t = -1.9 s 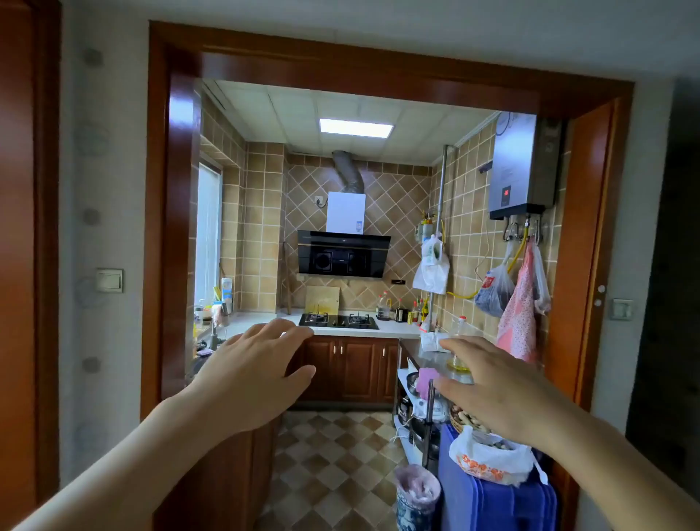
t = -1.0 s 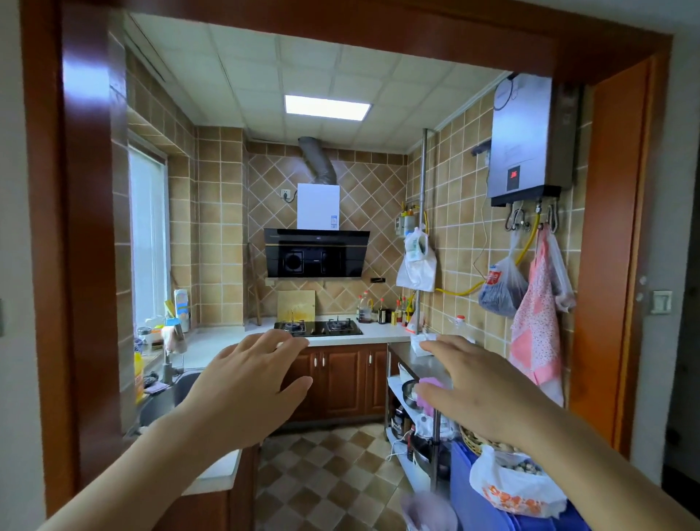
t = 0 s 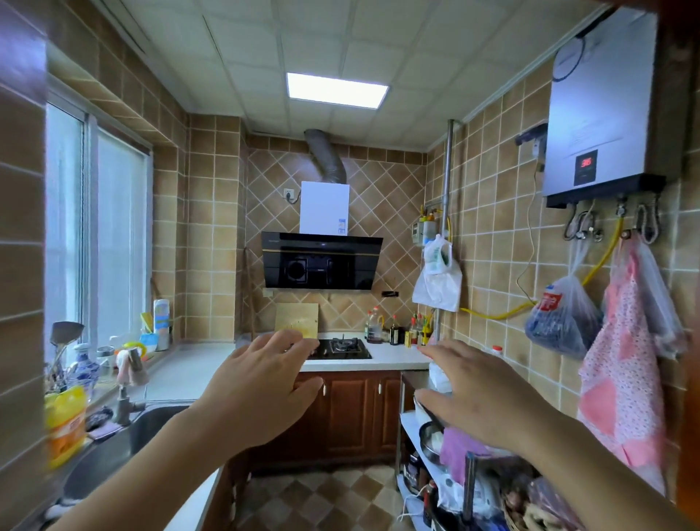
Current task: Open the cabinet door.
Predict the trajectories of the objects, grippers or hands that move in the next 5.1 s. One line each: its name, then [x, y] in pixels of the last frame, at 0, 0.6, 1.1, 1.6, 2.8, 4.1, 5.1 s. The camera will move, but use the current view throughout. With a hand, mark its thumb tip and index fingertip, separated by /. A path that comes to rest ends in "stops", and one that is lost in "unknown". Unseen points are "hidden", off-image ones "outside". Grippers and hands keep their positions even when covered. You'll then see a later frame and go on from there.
left hand: [324, 371]/[323, 329] [338, 332]/[334, 308] [321, 311]/[320, 294] [313, 297]/[313, 283] [331, 283]/[329, 274] [314, 284]/[313, 277] [322, 321]/[320, 315]
right hand: [414, 383]/[417, 336] [395, 345]/[398, 318] [359, 319]/[363, 299] [345, 304]/[350, 295] [352, 285]/[352, 272] [329, 286]/[331, 278] [336, 321]/[337, 313]

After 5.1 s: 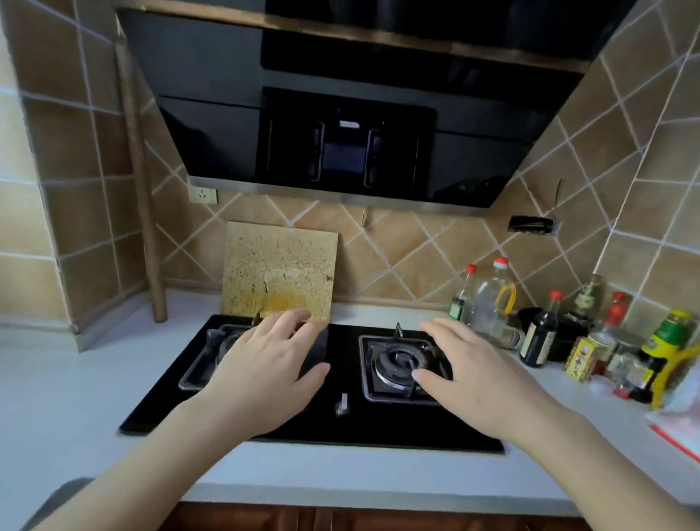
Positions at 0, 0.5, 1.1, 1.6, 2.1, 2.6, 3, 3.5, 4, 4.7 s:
brown wooden cabinet door: [427, 521] [427, 521] [427, 521] [427, 521] outside outside outside outside outside outside
left hand: [330, 359]/[327, 313] [326, 508]/[326, 454] outside outside/[303, 524] outside/[309, 527] outside outside outside outside outside
right hand: [413, 363]/[417, 312] [372, 515]/[375, 458] outside outside/[338, 527] outside/[329, 530] outside outside outside outside outside

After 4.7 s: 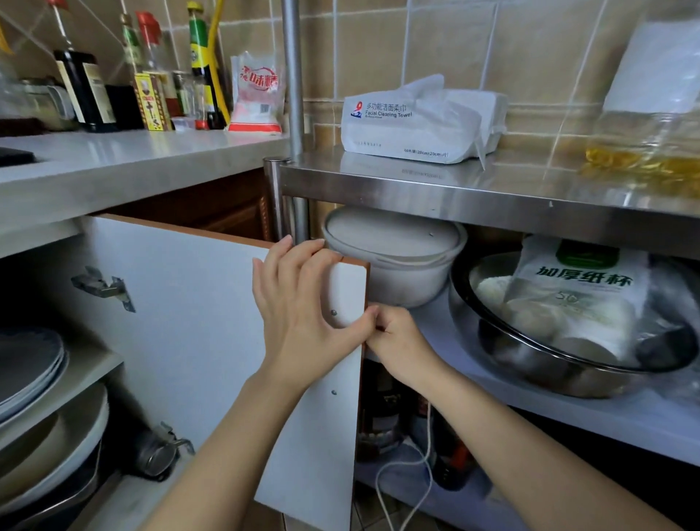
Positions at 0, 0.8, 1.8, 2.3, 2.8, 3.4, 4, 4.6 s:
brown wooden cabinet door: [224, 361] [241, 357] [89, 350] stops
left hand: [371, 306]/[336, 252] [379, 295]/[344, 244] outside outside outside unknown
right hand: [357, 326]/[334, 314] [381, 323]/[379, 277] [42, 443]/[5, 368] outside outside unknown

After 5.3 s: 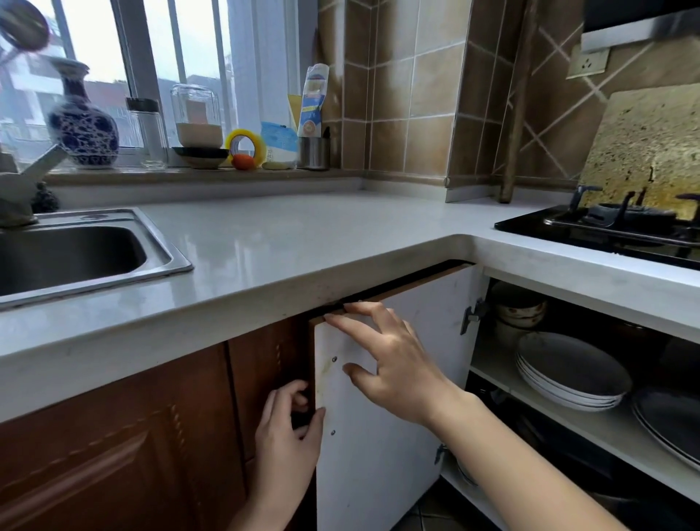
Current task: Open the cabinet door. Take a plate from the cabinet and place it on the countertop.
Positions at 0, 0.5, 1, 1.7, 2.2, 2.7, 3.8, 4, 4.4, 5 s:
brown wooden cabinet door: [388, 422] [373, 361] stops
white plate with gray scroll pattern: [573, 365] [573, 365] [573, 365] [573, 365] [573, 365] [573, 365] [570, 363] [570, 363] [566, 366] [570, 386]
stack of white plates with pink flowers: [569, 399] [569, 399] [569, 399] [569, 399] [569, 399] [569, 399] [556, 400] [555, 400] [553, 407] [556, 442]
left hand: [323, 415]/[310, 385] [414, 436]/[396, 371] [614, 480]/[571, 392] outside/[645, 407] [582, 421]/[551, 366] [563, 390]/[535, 352] [547, 360]/[533, 333] [548, 365]/[535, 335] [547, 374]/[529, 338] [547, 406]/[523, 355]
right hand: [345, 364]/[329, 309] [442, 402]/[442, 338] [649, 490]/[647, 408] outside [651, 447]/[662, 402] [597, 408]/[620, 380] [576, 378]/[609, 372] [574, 380]/[610, 371] [570, 387]/[613, 375] [578, 422]/[610, 391]

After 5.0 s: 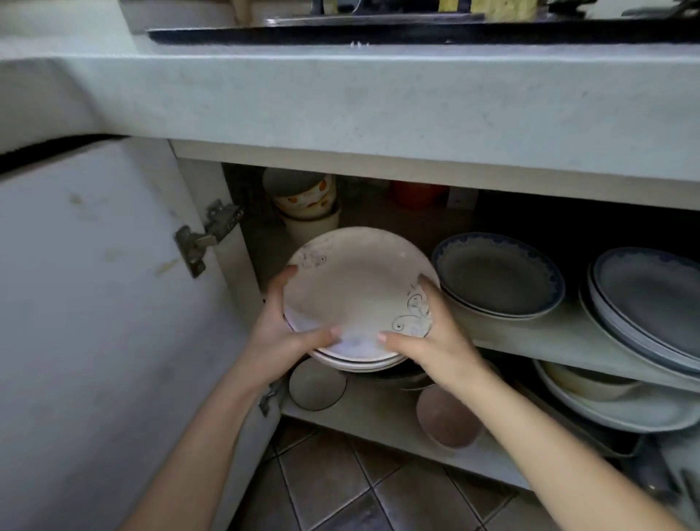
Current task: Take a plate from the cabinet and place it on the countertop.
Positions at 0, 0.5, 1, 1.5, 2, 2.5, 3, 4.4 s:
white plate with gray scroll pattern: [359, 292] [361, 332] hidden hidden hidden hidden outside outside
stack of white plates with pink flowers: [359, 366] [360, 477] hidden hidden hidden hidden outside outside
left hand: [339, 330]/[300, 267] [345, 417]/[261, 300] unknown
right hand: [373, 339]/[404, 273] [403, 420]/[434, 282] unknown

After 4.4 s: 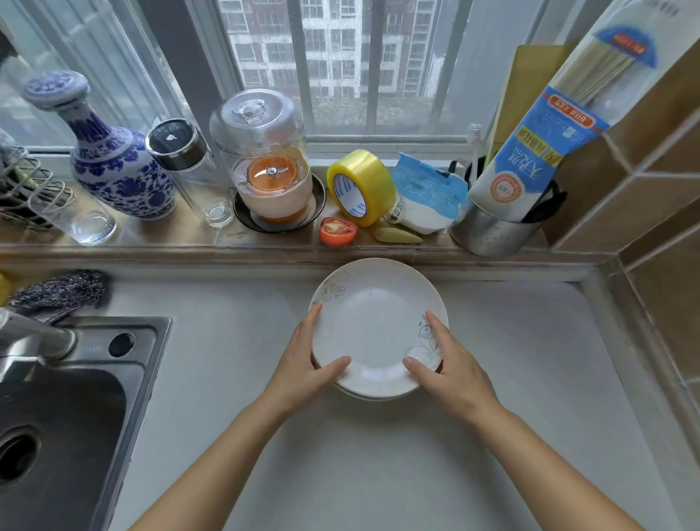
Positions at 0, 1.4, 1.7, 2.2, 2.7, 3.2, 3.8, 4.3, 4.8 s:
white plate with gray scroll pattern: [377, 326] [358, 313] [272, 308] [195, 340] [212, 338] stops
stack of white plates with pink flowers: [377, 397] [370, 334] stops
left hand: [350, 359]/[320, 301] [294, 343]/[300, 284] [195, 340]/[200, 272] [130, 376]/[135, 317] [158, 362]/[159, 312] [160, 358]/[155, 311] [146, 365]/[130, 302] [207, 400]/[192, 322] [313, 384]/[303, 310]
right hand: [409, 359]/[427, 308] [420, 342]/[427, 285] [340, 336]/[348, 280] [249, 364]/[262, 311] [259, 362]/[266, 314] [263, 360]/[265, 316] [227, 379]/[258, 326] [295, 410]/[320, 335] [404, 381]/[435, 321]

